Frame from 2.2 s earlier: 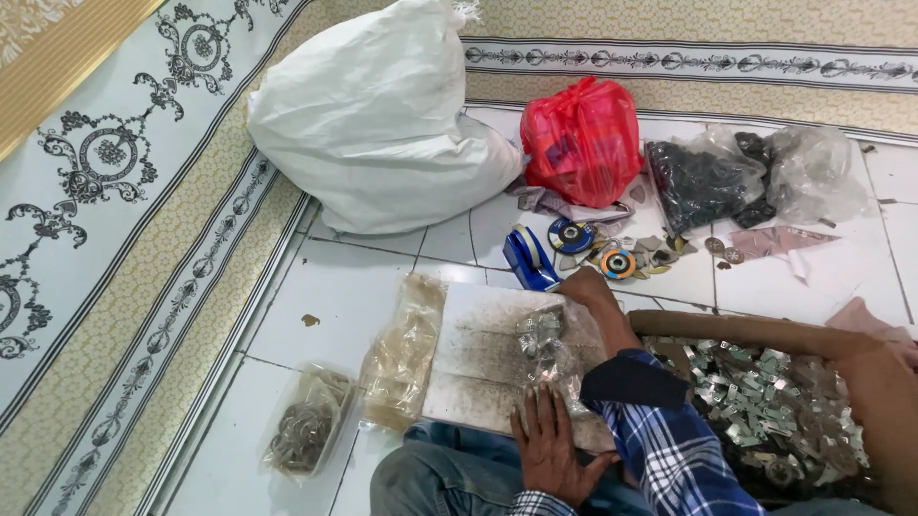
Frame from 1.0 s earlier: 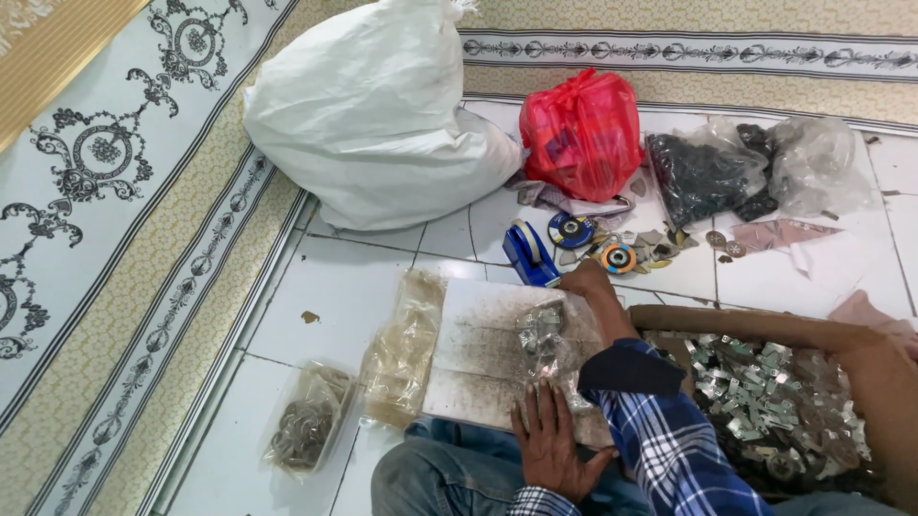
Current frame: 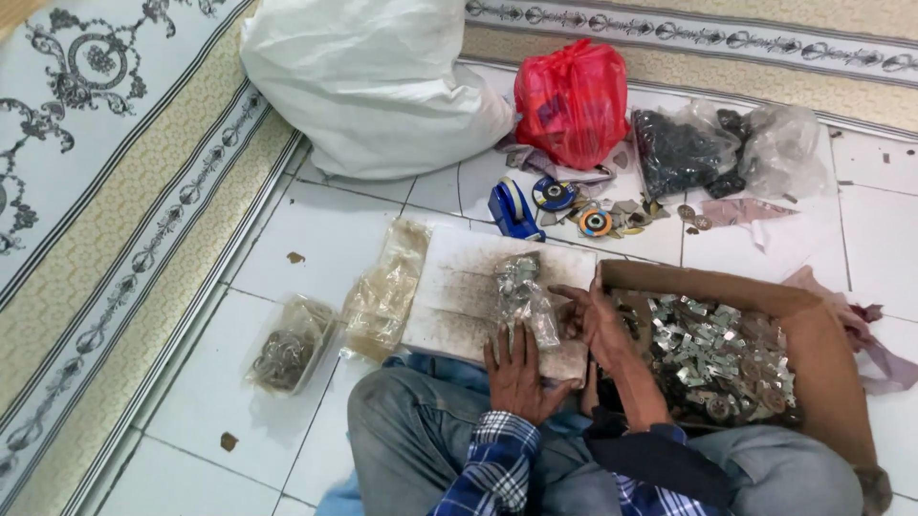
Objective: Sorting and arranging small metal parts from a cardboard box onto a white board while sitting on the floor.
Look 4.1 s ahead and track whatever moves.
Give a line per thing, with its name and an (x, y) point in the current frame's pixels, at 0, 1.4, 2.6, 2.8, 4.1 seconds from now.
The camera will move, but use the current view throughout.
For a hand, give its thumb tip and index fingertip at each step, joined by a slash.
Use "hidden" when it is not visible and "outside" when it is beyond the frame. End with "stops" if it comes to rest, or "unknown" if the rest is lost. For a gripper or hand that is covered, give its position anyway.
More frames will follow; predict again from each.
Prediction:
left hand: (579, 382)/(528, 327) (577, 374)/(535, 326) (587, 377)/(541, 324) (585, 375)/(542, 321) (513, 310)/(507, 306)
right hand: (595, 285)/(554, 290) (594, 294)/(549, 301) (564, 305)/(546, 315) (548, 314)/(560, 315) (534, 359)/(541, 319)

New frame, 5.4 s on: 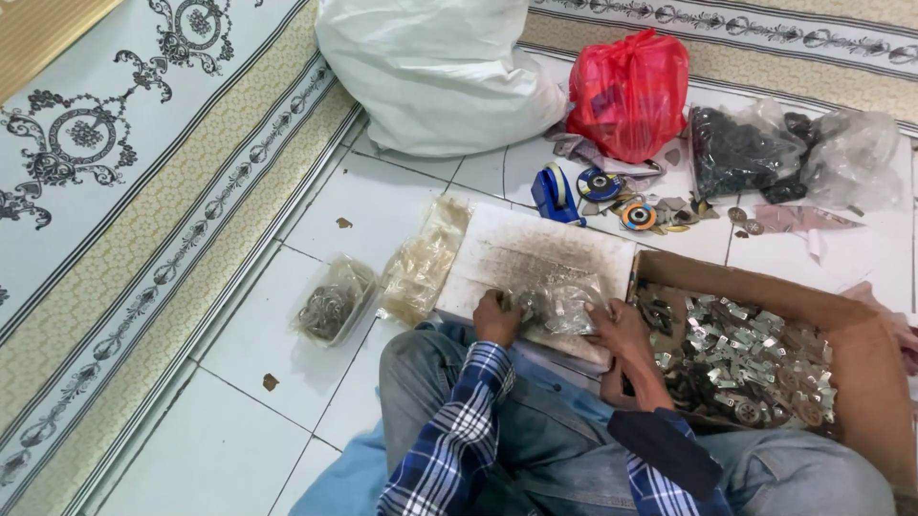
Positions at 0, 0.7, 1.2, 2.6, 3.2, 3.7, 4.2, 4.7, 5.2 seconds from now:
clear plastic bag of metal parts: (559, 302) (575, 296) (515, 272) (363, 282) (349, 287) (330, 300) stops
left hand: (520, 308)/(503, 297) (561, 320)/(551, 304) (483, 299)/(472, 282) (350, 308)/(330, 286) (375, 301)/(355, 275) (451, 271)/(450, 256) (602, 299)/(603, 292) (652, 331)/(648, 328) (653, 359)/(649, 365)
right hand: (588, 308)/(595, 318) (584, 318)/(592, 312) (536, 269)/(534, 279) (383, 318)/(388, 283) (382, 302)/(389, 304) (460, 280)/(453, 275) (603, 292)/(599, 291) (679, 323)/(676, 329) (736, 338)/(749, 336)

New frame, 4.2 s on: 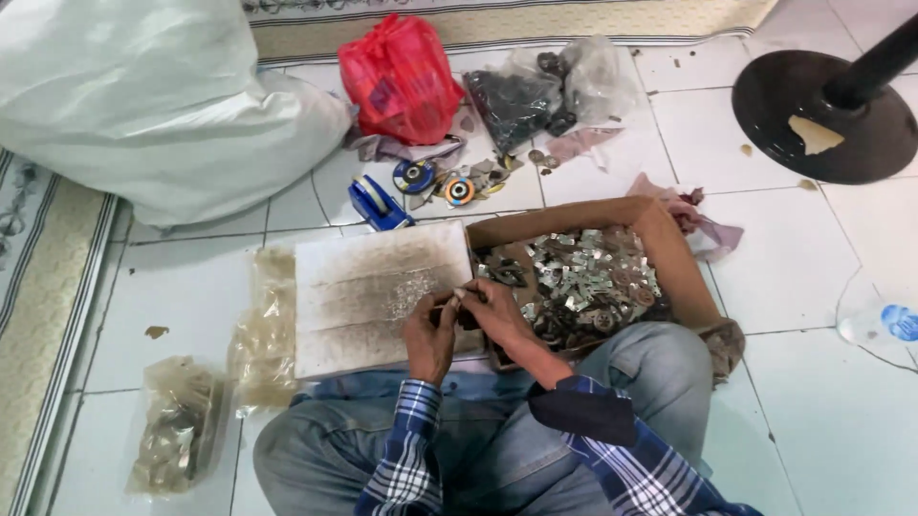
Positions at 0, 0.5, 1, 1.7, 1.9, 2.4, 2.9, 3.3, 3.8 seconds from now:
handful of small silver metal plates: hidden hidden hidden hidden (587, 267) (569, 260) (470, 291) (385, 296) (392, 302)
left hand: (458, 304)/(456, 296) (515, 306)/(511, 303) (527, 329)/(527, 335) (532, 329)/(526, 336) (532, 329)/(526, 341) (528, 317)/(526, 299) (435, 281)/(459, 273) (356, 293)/(372, 288) (374, 300)/(372, 289)
right hand: (456, 295)/(454, 295) (533, 288)/(534, 293) (582, 274)/(590, 268) (575, 286)/(582, 274) (580, 282)/(587, 277) (575, 259)/(580, 249) (471, 281)/(472, 268) (401, 280)/(397, 276) (412, 292)/(401, 287)

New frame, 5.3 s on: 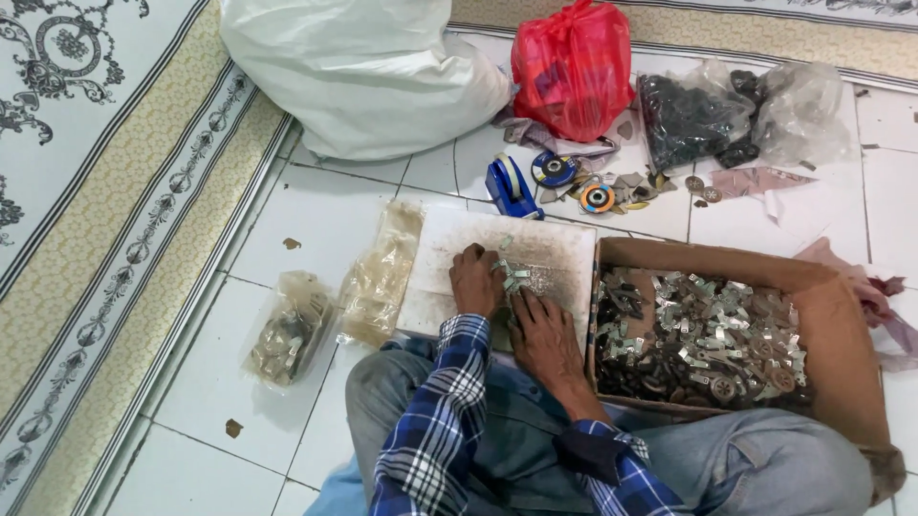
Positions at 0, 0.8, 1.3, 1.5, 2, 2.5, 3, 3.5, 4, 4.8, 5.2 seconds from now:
left hand: (503, 269)/(497, 257) (497, 275)/(488, 256) (500, 264)/(493, 261) (502, 257)/(490, 252) (498, 264)/(488, 257) (543, 273)/(546, 258) (622, 362)/(635, 339) (628, 359)/(634, 347) (632, 362)/(632, 348) (625, 289)/(641, 287) (640, 310)/(640, 295)
right hand: (510, 318)/(511, 291) (511, 322)/(511, 294) (509, 319)/(511, 294) (509, 316)/(510, 292) (543, 274)/(543, 266) (672, 324)/(671, 316) (665, 305)/(706, 273) (661, 307)/(690, 276) (698, 297)/(705, 284) (647, 309)/(651, 296) (662, 308)/(667, 295)

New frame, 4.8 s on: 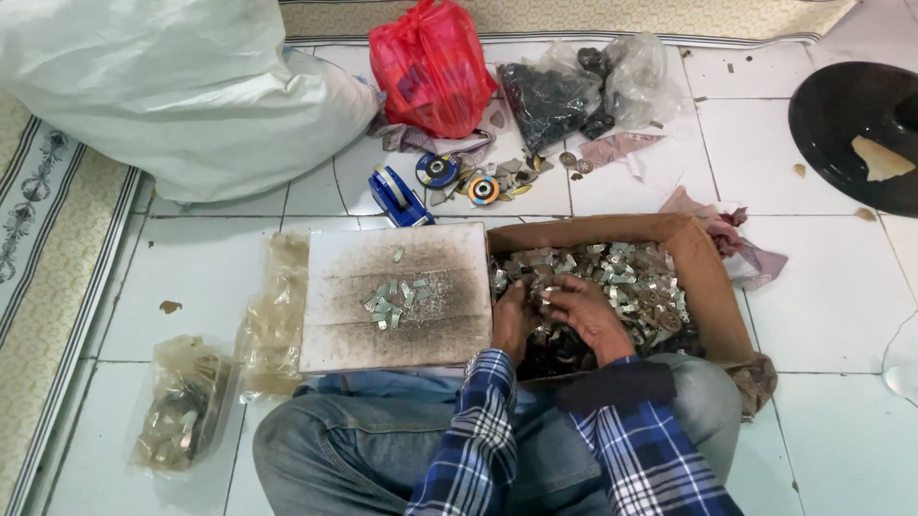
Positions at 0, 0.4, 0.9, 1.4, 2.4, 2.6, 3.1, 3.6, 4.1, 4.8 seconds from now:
handful of small silver metal plates: (542, 295) (547, 293) (549, 296) (555, 296) (562, 296) (559, 299) (552, 300) stops
left hand: (518, 281)/(533, 274) (535, 296)/(534, 281) (543, 301)/(536, 285) (535, 304)/(533, 286) (528, 291)/(535, 283) (548, 298)/(540, 284) (543, 306)/(538, 287) (544, 306)/(538, 285) (529, 289)/(538, 289) (526, 283)/(533, 285)
right hand: (542, 294)/(544, 280) (554, 291)/(557, 277) (562, 292)/(568, 280) (581, 285)/(580, 278) (582, 301)/(583, 279) (566, 307)/(562, 276) (570, 309)/(567, 282) (571, 297)/(575, 284) (553, 306)/(569, 288) (581, 292)/(594, 287)

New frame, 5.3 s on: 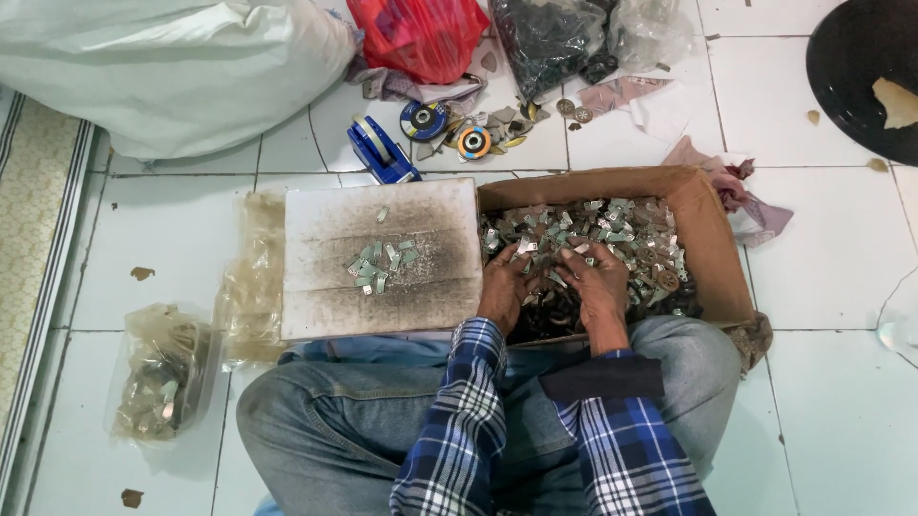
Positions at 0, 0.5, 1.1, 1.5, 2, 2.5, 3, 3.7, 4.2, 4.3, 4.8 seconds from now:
handful of small silver metal plates: (539, 255) (538, 256) (545, 255) (538, 251) (532, 248) (531, 247) (536, 253) (409, 247) (380, 231) stops
left hand: (527, 254)/(528, 242) (502, 242)/(519, 243) (500, 242)/(523, 239) (504, 241)/(526, 236) (529, 249)/(528, 233) (523, 245)/(525, 229) (526, 248)/(526, 232) (390, 264)/(387, 243) (353, 267)/(327, 248) (353, 262)/(330, 241) (483, 268)/(492, 241)
right hand: (563, 251)/(573, 242) (577, 249)/(583, 243) (601, 232)/(584, 238) (563, 245)/(570, 237) (528, 264)/(538, 254) (534, 262)/(541, 258) (545, 252)/(553, 253) (402, 260)/(394, 248) (380, 248)/(378, 230) (377, 253)/(376, 237) (524, 260)/(513, 243)

